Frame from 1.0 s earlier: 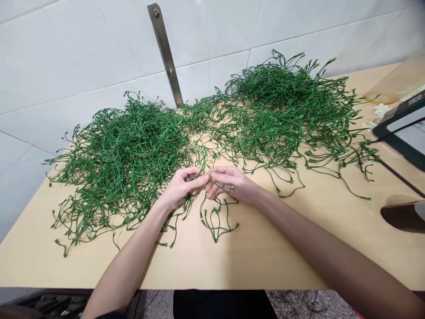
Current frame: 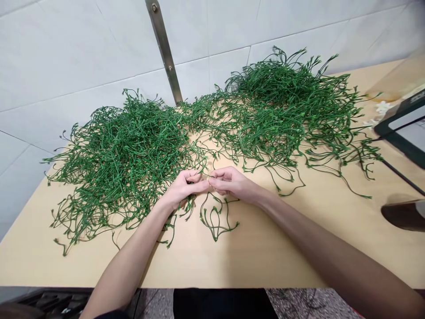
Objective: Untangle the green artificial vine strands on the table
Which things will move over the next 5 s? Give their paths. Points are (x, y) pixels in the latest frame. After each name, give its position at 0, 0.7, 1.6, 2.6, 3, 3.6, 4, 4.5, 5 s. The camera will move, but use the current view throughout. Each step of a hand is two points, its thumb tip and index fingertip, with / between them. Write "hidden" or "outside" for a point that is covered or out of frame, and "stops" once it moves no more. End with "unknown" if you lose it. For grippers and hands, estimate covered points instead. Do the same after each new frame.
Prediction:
left hand: (213, 184)/(187, 183) (219, 196)/(187, 185) (202, 166)/(192, 179) (210, 172)/(204, 174) (211, 171)/(202, 191) (207, 170)/(201, 181) (206, 171)/(200, 185) (210, 170)/(202, 189) (209, 170)/(196, 185)
right hand: (206, 180)/(215, 188) (205, 202)/(227, 181) (208, 176)/(218, 180) (208, 176)/(204, 177) (207, 177)/(207, 189) (206, 178)/(207, 185) (205, 178)/(207, 185) (205, 178)/(206, 190) (202, 180)/(230, 183)

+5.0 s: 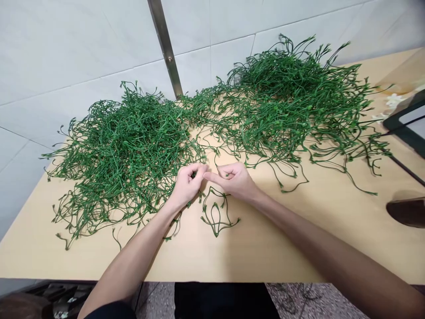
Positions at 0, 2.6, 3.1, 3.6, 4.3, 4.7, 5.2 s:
green artificial vine sprig: (218, 213) (183, 181) (185, 180) (203, 185) (210, 182) (208, 181) (203, 181)
left hand: (210, 166)/(197, 181) (184, 156)/(181, 157) (179, 158)/(185, 161) (214, 173)/(202, 171) (212, 174)/(202, 169) (213, 172)/(206, 170) (207, 174)/(205, 171)

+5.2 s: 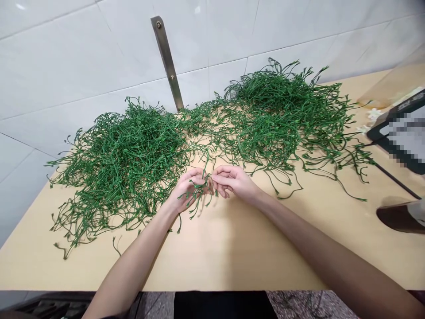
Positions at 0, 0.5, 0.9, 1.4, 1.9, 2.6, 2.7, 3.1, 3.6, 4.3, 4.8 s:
green artificial vine sprig: (203, 188) (207, 195) (210, 197) (212, 193) (208, 190) (206, 193) (206, 193) (200, 194) (188, 186) (199, 186) (210, 186)
left hand: (207, 181)/(205, 179) (215, 189)/(207, 182) (216, 187)/(212, 183) (215, 183)/(211, 179) (217, 181)/(207, 181) (217, 179)/(214, 196) (217, 179)/(211, 197) (209, 172)/(199, 194) (184, 155)/(187, 181) (202, 169)/(206, 177) (214, 175)/(213, 184)
right hand: (211, 178)/(214, 180) (209, 185)/(212, 187) (213, 188)/(212, 190) (214, 188)/(217, 189) (212, 186)/(214, 193) (210, 180)/(220, 194) (210, 179)/(227, 194) (211, 178)/(225, 193) (221, 161)/(227, 177) (208, 187)/(197, 168) (221, 161)/(217, 166)

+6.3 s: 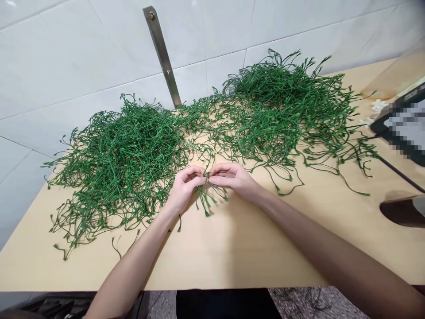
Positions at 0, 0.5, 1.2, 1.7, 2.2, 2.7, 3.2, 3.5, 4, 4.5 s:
green artificial vine sprig: (207, 188) (205, 186) (202, 185) (204, 187) (206, 188) (208, 189) (203, 190) (203, 190) (193, 182) (202, 183)
left hand: (207, 180)/(205, 175) (205, 178)/(203, 176) (211, 175)/(208, 181) (211, 176)/(207, 183) (215, 180)/(208, 183) (217, 181)/(211, 187) (213, 176)/(209, 194) (219, 190)/(208, 202) (186, 157)/(191, 174) (206, 172)/(210, 169)
right hand: (208, 182)/(209, 178) (209, 178)/(212, 181) (209, 168)/(215, 182) (208, 180)/(209, 183) (210, 184)/(211, 183) (211, 188)/(213, 185) (210, 177)/(215, 191) (210, 195)/(216, 198) (213, 163)/(207, 176) (216, 163)/(218, 180)

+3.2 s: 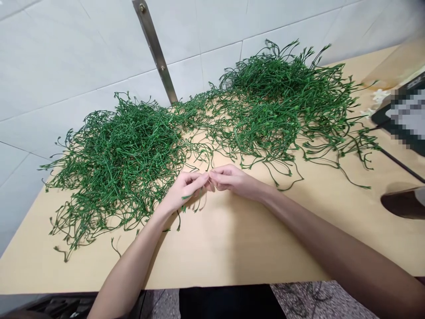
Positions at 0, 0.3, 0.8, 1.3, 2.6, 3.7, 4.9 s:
green artificial vine sprig: (201, 188) (200, 188) (190, 180) (200, 181) (200, 184) (205, 183) (206, 184)
left hand: (211, 174)/(207, 192) (216, 188)/(207, 200) (183, 156)/(189, 173) (203, 170)/(208, 167) (206, 170)/(200, 171) (209, 177)/(198, 173) (211, 180)/(208, 179)
right hand: (207, 175)/(214, 189) (208, 193)/(214, 196) (211, 160)/(205, 174) (214, 160)/(216, 178) (204, 183)/(206, 184) (206, 174)/(206, 178) (208, 176)/(210, 182)

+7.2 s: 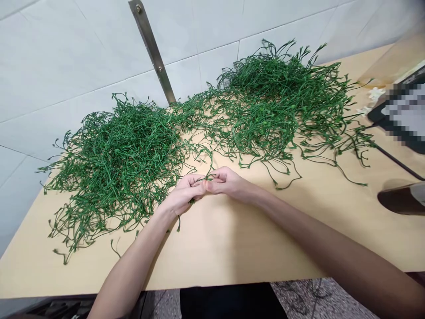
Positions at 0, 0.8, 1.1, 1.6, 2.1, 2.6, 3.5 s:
green artificial vine sprig: (204, 181) (183, 181) (192, 180) (201, 179) (183, 177) (196, 179) (200, 182)
left hand: (214, 186)/(197, 192) (197, 166)/(173, 181) (186, 159)/(193, 170) (202, 168)/(202, 165) (182, 158)/(182, 159) (196, 166)/(193, 160) (206, 173)/(204, 167)
right hand: (202, 188)/(218, 189) (202, 176)/(225, 178) (205, 165)/(193, 175) (202, 177)/(202, 174) (205, 169)/(207, 176) (201, 176)/(197, 180) (203, 180)/(206, 173)

